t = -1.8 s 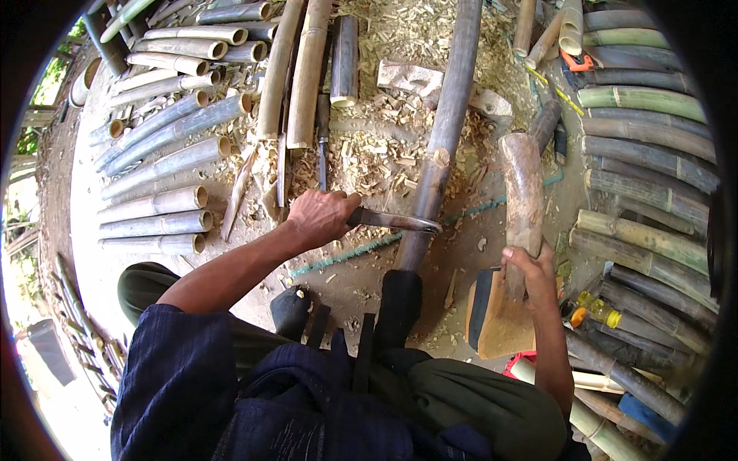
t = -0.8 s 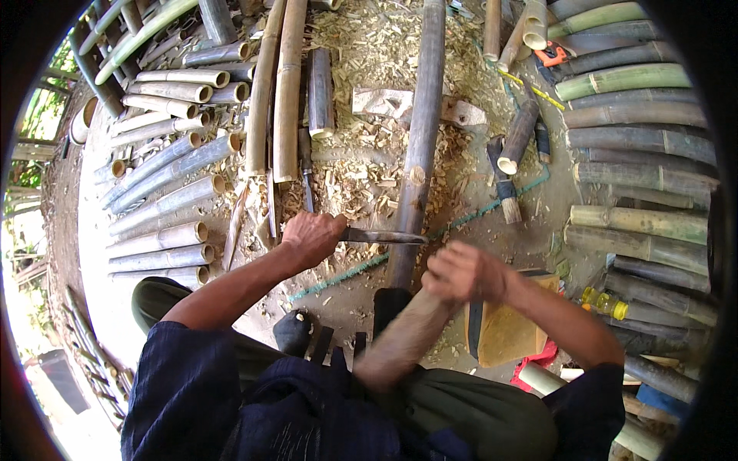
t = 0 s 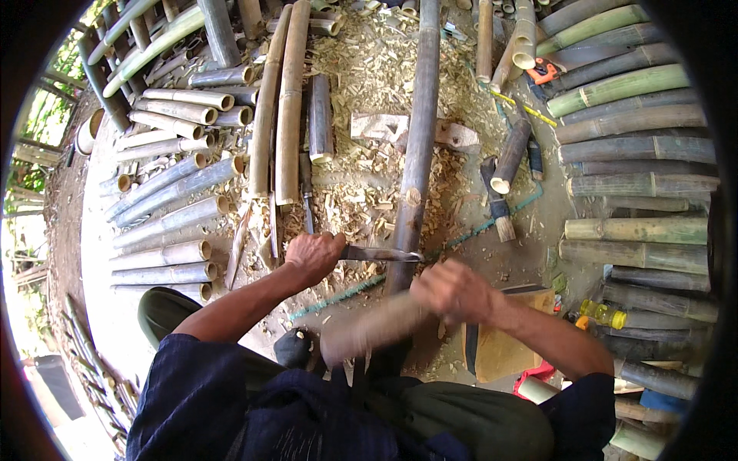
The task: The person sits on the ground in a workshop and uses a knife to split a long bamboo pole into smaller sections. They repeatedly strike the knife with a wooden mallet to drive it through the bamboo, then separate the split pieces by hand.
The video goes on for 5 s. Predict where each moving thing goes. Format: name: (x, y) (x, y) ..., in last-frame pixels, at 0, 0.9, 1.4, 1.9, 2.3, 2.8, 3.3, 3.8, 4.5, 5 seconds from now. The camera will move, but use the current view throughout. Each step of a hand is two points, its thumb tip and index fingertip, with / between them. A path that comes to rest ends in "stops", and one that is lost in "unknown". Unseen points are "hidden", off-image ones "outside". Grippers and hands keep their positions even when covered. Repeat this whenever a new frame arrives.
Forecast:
straight knife with black handle: (369, 254) (370, 250) (365, 271) (389, 204) (386, 211) (385, 213) (381, 214) (384, 216) (376, 214) (392, 218)
wooden log mallet: (381, 323) (382, 331) (391, 311) (510, 220) (499, 218) (514, 171) (432, 222) (444, 192) (560, 111) (474, 180)
left hand: (332, 249)/(332, 245) (335, 245)/(334, 241) (348, 282)/(344, 266) (368, 209)/(345, 203) (372, 215)/(344, 209) (370, 220)/(345, 211) (368, 221)/(343, 215) (371, 222)/(348, 212) (366, 221)/(342, 209) (370, 224)/(347, 215)
right hand: (441, 296)/(430, 282) (438, 287)/(429, 280) (435, 326)/(434, 285) (494, 260)/(500, 246) (489, 262)/(497, 242) (488, 239)/(508, 201) (447, 260)/(467, 228) (469, 231)/(485, 198) (476, 192)/(503, 161) (449, 241)/(472, 210)

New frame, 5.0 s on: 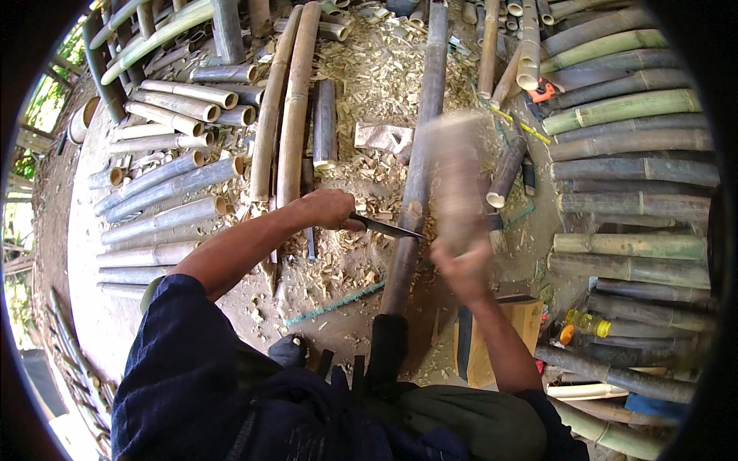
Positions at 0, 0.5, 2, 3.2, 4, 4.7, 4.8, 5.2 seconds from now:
straight knife with black handle: (376, 226) (368, 230) (361, 263) (360, 259) (356, 255) (336, 249) (336, 247) (302, 134)
wooden log mallet: (459, 190) (507, 195) (436, 224) (371, 314) (396, 275) (403, 250) (411, 241) (531, 222)
left hand: (355, 232)/(331, 223) (348, 237)/(334, 227) (336, 266)/(324, 258) (324, 254)/(322, 252) (324, 250)/(322, 248) (330, 250)/(331, 240) (337, 253)/(334, 242) (317, 162)/(315, 168)
right hand: (436, 249)/(456, 219) (493, 242)/(487, 222) (441, 277)/(451, 240) (432, 290)/(423, 279) (439, 281)/(427, 266) (447, 264)/(447, 241) (450, 268)/(457, 238) (508, 242)/(521, 239)

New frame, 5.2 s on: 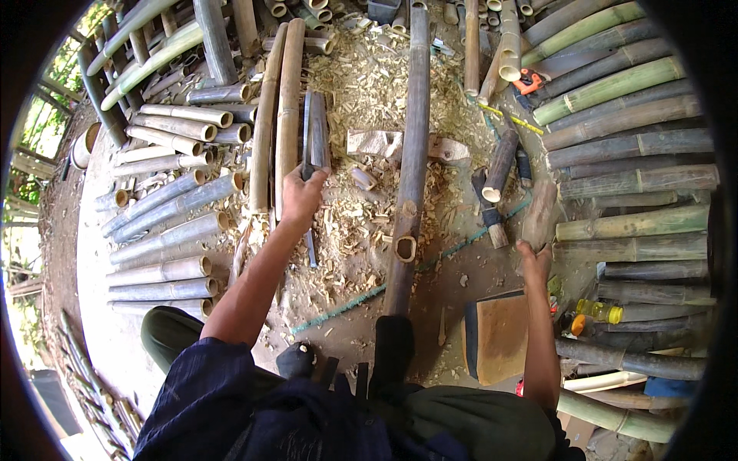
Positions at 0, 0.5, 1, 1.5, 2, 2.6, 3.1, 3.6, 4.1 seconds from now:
straight knife with black handle: (307, 144) (484, 242) (451, 262) (451, 262) (451, 262) (451, 267) (466, 268) (380, 226) (380, 231)
wooden log mallet: (539, 219) (522, 236) (522, 236) (522, 236) (522, 236) (522, 236) (522, 238) (524, 244) (478, 218)
long gray bamboo pole: (416, 148) (416, 148) (422, 123) (416, 151) stops
notched wooden support block: (402, 146) (402, 146) (409, 147) (405, 186) (399, 192) stops
left hand: (323, 171)/(322, 177) (420, 221)/(417, 173) (381, 155)/(386, 133) (372, 192)/(384, 163) (366, 202)/(379, 168) (443, 301)/(434, 281) (470, 295)/(464, 281) (363, 230)/(341, 226) (367, 237)/(340, 231)
right hand: (517, 241)/(530, 238) (477, 243)/(481, 236) (388, 293)/(421, 281) (384, 298)/(413, 287) (409, 280)/(428, 279) (464, 251)/(476, 251) (524, 238)/(529, 240) (518, 265)/(513, 262) (473, 266)/(487, 222)

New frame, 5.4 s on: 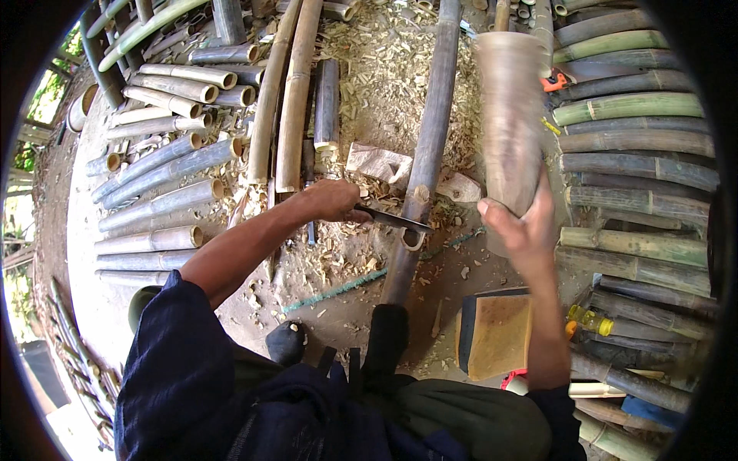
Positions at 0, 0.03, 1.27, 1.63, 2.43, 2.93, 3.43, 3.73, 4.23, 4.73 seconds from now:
straight knife with black handle: (386, 218) (383, 217) (370, 240) (370, 239) (385, 246) (376, 242) (401, 213) (400, 222) (389, 225) (378, 214)
wooden log mallet: (511, 136) (519, 139) (407, 264) (386, 297) (391, 309) (428, 260) (477, 203) (514, 245) (465, 264) (464, 221)
left hand: (367, 223)/(348, 216) (370, 223)/(352, 215) (331, 232)/(327, 233) (332, 229)/(330, 226) (347, 239)/(342, 236) (348, 237)/(344, 232) (378, 229)/(358, 226) (381, 230)/(358, 220) (375, 234)/(351, 224) (358, 220)/(324, 210)
right hand: (473, 212)/(494, 168) (463, 224)/(486, 181) (456, 270)/(438, 244) (439, 268)/(426, 255) (454, 291)/(443, 271) (469, 268)/(460, 242) (484, 255)/(501, 222) (488, 285)/(506, 262) (464, 302)/(481, 272) (449, 277)/(470, 247)

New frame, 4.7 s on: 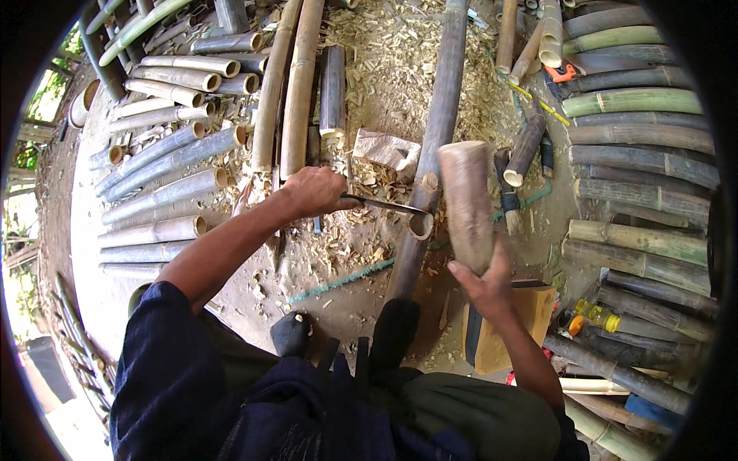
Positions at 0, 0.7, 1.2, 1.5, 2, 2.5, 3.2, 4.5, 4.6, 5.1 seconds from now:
straight knife with black handle: (381, 204) (371, 238) (385, 88) (383, 95) stops
wooden log mallet: (469, 210) (465, 204) (553, 228) (544, 234) stops
long gray bamboo pole: (441, 124) (441, 124) (441, 124) (441, 124) (443, 106) (447, 124) stops
curved knife with wrapped wooden handle: (506, 190) (506, 190) (506, 190) (583, 193) (600, 258) (453, 234) (475, 142) (392, 249) (385, 240) (409, 267)
left hand: (360, 210)/(326, 200) (354, 230)/(334, 219) (371, 115)/(361, 83) (402, 188)/(392, 149) (418, 261)/(395, 250) (465, 304)/(508, 276) (463, 216)/(459, 163) (342, 259)/(344, 242) (342, 242)/(346, 230) (378, 305)/(368, 285)
right hand: (454, 267)/(476, 236) (467, 253)/(484, 229) (534, 243)/(553, 242) (504, 216)/(524, 201) (503, 241)/(495, 236) (440, 290)/(446, 266) (451, 208)/(446, 199) (412, 245)/(392, 244) (414, 243)/(396, 239) (421, 252)/(408, 258)

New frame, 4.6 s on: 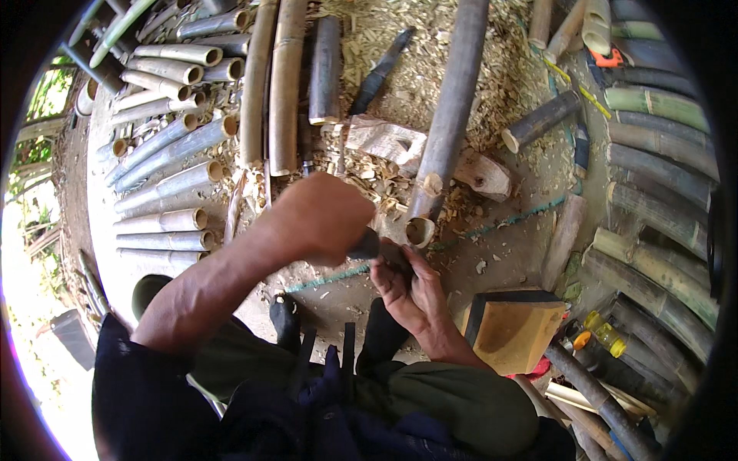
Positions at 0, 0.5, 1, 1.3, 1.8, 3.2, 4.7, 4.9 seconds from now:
curved knife with wrapped wooden handle: (375, 248) (397, 280) (409, 299) (383, 286) (369, 269) (366, 264) (451, 249) (426, 233)
left hand: (326, 251)/(332, 236) (367, 309)/(359, 288) (403, 328)/(388, 307) (379, 324)/(366, 298) (349, 291)/(336, 272) (336, 288)/(331, 268) (468, 294)/(519, 270) (483, 251)/(507, 194)
right hand: (410, 248)/(389, 246) (419, 256)/(404, 260) (422, 255)/(410, 267) (400, 253)/(388, 264) (400, 242)/(383, 245) (396, 243)/(382, 250) (473, 278)/(473, 269) (484, 233)/(480, 220)

